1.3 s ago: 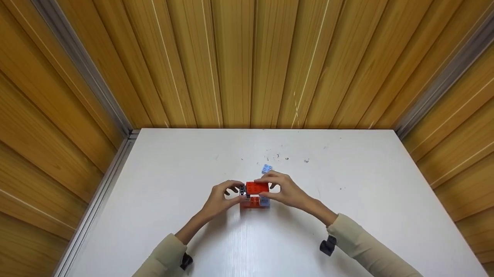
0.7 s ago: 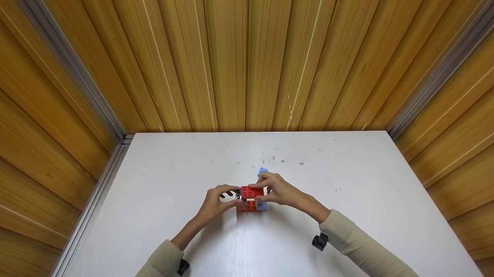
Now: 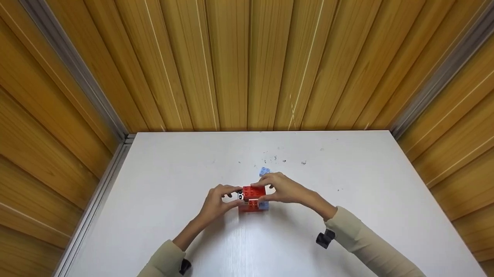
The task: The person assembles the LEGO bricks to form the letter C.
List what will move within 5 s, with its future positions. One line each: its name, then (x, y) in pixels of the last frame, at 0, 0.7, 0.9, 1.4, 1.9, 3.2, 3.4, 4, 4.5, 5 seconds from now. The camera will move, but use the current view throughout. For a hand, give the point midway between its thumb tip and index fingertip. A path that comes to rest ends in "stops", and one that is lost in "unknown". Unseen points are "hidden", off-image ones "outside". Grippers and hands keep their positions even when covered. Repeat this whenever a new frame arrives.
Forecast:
small light blue LEGO brick: (265, 172) (265, 172) (265, 172) (264, 172) (269, 180) (267, 195) stops
left hand: (248, 198) (248, 197) (248, 197) (249, 198) (253, 193) (260, 196) (261, 195) (261, 196) (261, 196) (242, 206)
right hand: (259, 195) (272, 175) (271, 180) (269, 177) (273, 183) (270, 198) (271, 197) (272, 197) (272, 196) (273, 202)

